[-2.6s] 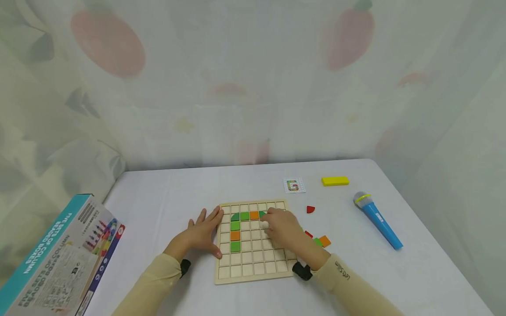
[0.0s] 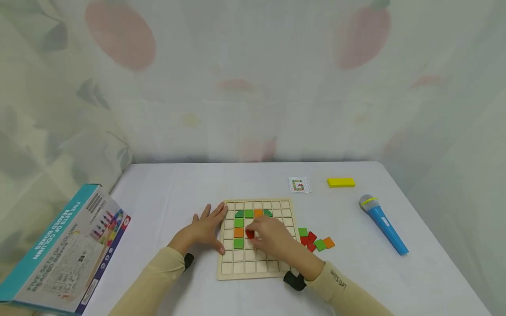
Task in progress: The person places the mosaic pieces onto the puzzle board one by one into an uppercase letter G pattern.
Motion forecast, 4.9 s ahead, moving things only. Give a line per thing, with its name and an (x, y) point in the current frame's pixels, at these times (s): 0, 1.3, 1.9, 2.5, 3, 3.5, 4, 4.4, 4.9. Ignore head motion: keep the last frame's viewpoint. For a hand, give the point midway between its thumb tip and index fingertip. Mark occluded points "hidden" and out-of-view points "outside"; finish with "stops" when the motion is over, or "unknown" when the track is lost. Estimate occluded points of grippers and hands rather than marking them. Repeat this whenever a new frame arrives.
red quarter-circle tile: (250, 233) (238, 255) stops
green square tile: (320, 245) (320, 245) (320, 245) (320, 245) (320, 243) (318, 244) (289, 240) (256, 252) (250, 254)
right hand: (243, 237) (230, 259) (233, 257) (273, 241) (313, 246) (312, 248) (282, 243) (249, 254) (242, 256)

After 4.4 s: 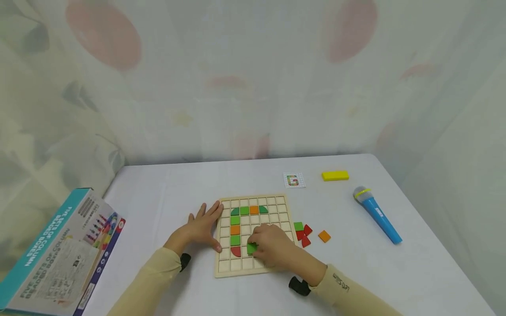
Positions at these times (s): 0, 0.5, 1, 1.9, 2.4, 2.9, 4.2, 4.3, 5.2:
orange square tile: (324, 236) (324, 236) (324, 236) (324, 236) (324, 235) (272, 239) (257, 249) stops
right hand: (245, 250) (239, 254) (251, 246) (314, 237) (316, 238) (266, 241) (268, 235) (279, 231) (306, 233)

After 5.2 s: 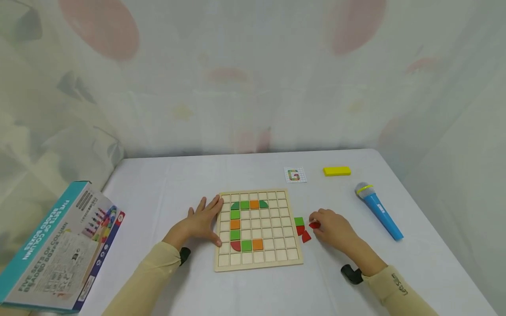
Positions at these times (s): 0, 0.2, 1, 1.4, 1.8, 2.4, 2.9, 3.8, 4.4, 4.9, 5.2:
red quarter-circle tile: (315, 225) (318, 225) (317, 227) (317, 227) (293, 226) (269, 241) stops
green square tile: (299, 221) (299, 221) (299, 221) (299, 221) (299, 221) (299, 221) (299, 221) (299, 221) (299, 218) (298, 214) (284, 219)
right hand: (307, 229) (309, 229) (311, 232) (309, 232) (286, 231) (261, 245) (260, 245) (296, 222) (295, 219) (292, 218) (279, 222)

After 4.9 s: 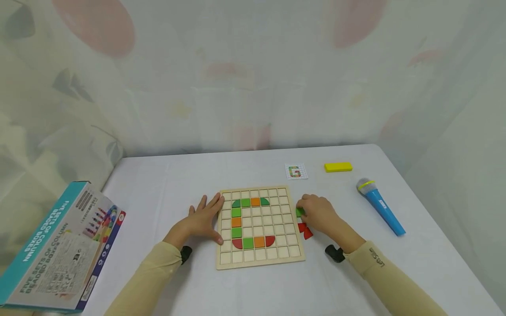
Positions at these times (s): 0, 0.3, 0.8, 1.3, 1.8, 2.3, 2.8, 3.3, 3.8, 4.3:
green square tile: (300, 212) (286, 216) (269, 228) stops
red quarter-circle tile: (302, 226) (302, 226) (302, 226) (302, 226) (302, 226) (302, 226) (302, 226) (303, 220) (303, 218) (291, 212)
right hand: (294, 215) (280, 219) (264, 230) (262, 232) (273, 220) (297, 221) (295, 231) (298, 225) (297, 220) (285, 215)

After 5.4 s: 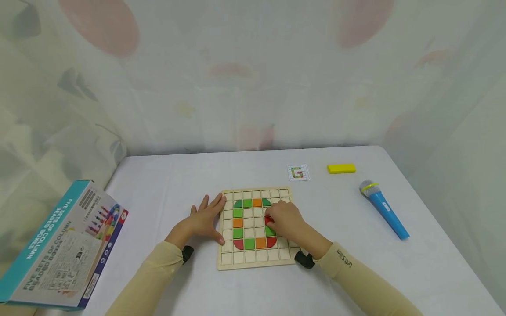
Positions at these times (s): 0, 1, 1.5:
red triangle tile: hidden (312, 235) (302, 223)
right hand: (261, 223) (305, 239) (298, 229)

